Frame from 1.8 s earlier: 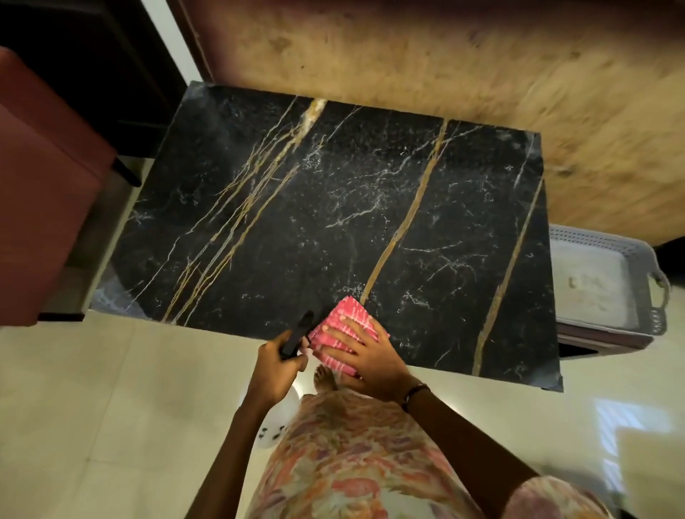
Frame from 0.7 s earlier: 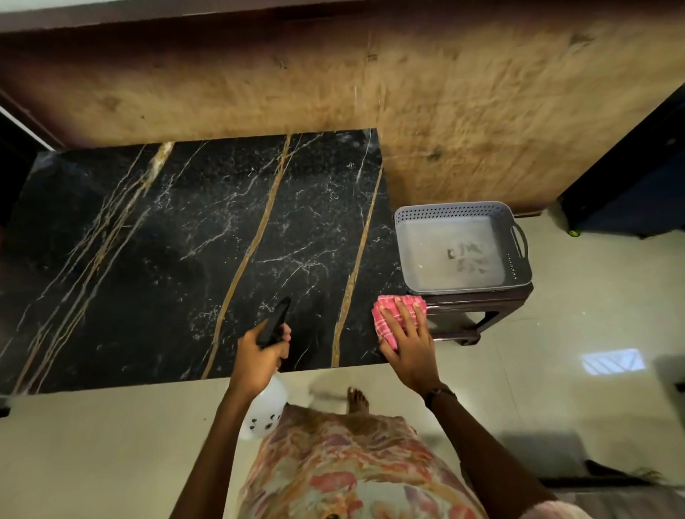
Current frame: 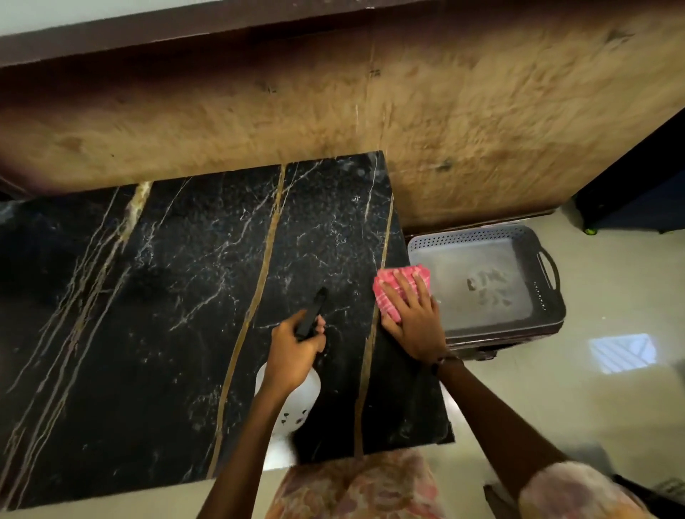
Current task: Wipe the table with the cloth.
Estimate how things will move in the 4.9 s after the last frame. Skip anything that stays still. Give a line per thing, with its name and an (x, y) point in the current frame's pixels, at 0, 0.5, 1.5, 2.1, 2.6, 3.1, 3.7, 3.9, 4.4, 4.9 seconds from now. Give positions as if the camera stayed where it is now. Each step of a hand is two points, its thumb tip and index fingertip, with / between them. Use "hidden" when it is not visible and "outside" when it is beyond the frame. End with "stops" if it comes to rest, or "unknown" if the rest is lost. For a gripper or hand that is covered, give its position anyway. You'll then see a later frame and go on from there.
pink checkered cloth: (401, 291) (372, 156) (284, 166) (192, 177) (1, 211) outside outside outside outside outside
white spray bottle with black nozzle: (292, 377) (285, 268) (243, 285) (102, 293) outside outside outside outside outside outside
left hand: (318, 344)/(326, 328) (310, 245)/(313, 234) (262, 258)/(265, 245) (128, 263)/(124, 247) outside outside outside outside outside outside
right hand: (382, 316)/(385, 284) (353, 174)/(360, 148) (276, 181)/(274, 160) (176, 200)/(182, 169) (3, 244)/outside outside outside outside outside outside

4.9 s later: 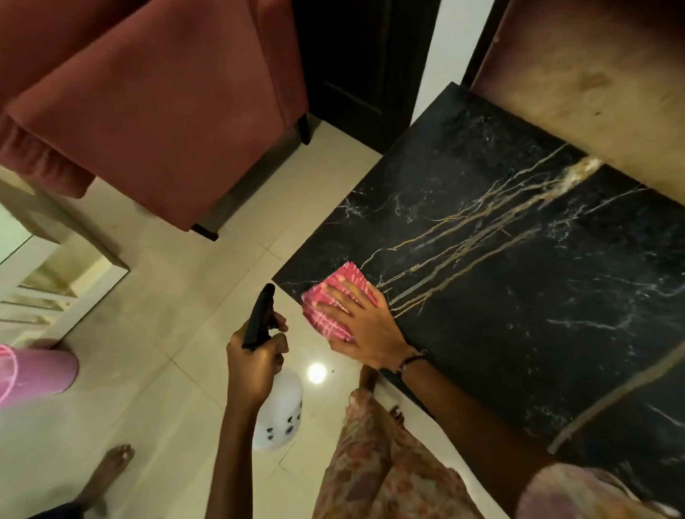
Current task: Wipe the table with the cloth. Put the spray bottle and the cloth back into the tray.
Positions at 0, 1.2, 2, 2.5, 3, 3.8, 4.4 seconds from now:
pink checkered cloth: (339, 303) (391, 324) (451, 346) (451, 352) stops
white spray bottle with black nozzle: (270, 385) (351, 311) (391, 302) (398, 296) (678, 360) outside outside
left hand: (282, 349)/(286, 328) (379, 279)/(394, 271) (409, 295)/(400, 255) (413, 309)/(397, 279) outside outside outside
right hand: (327, 338)/(321, 303) (376, 369)/(372, 334) (398, 337)/(431, 299) (381, 329)/(420, 280) (644, 366)/outside outside outside

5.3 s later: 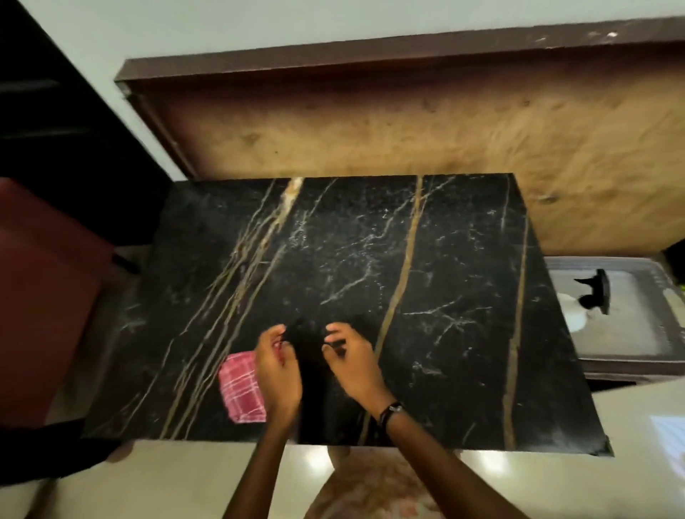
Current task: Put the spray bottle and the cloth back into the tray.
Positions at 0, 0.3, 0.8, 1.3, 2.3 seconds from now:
pink checkered cloth: (249, 386) (249, 383) (267, 384) (439, 338) (623, 316)
left hand: (286, 347)/(284, 328) (237, 377)/(220, 375) (254, 374)/(251, 374) (429, 324)/(432, 320) (633, 333)/(620, 321)
right hand: (326, 348)/(326, 329) (262, 374)/(276, 354) (277, 378)/(293, 360) (451, 339)/(447, 323) (638, 319)/(633, 308)

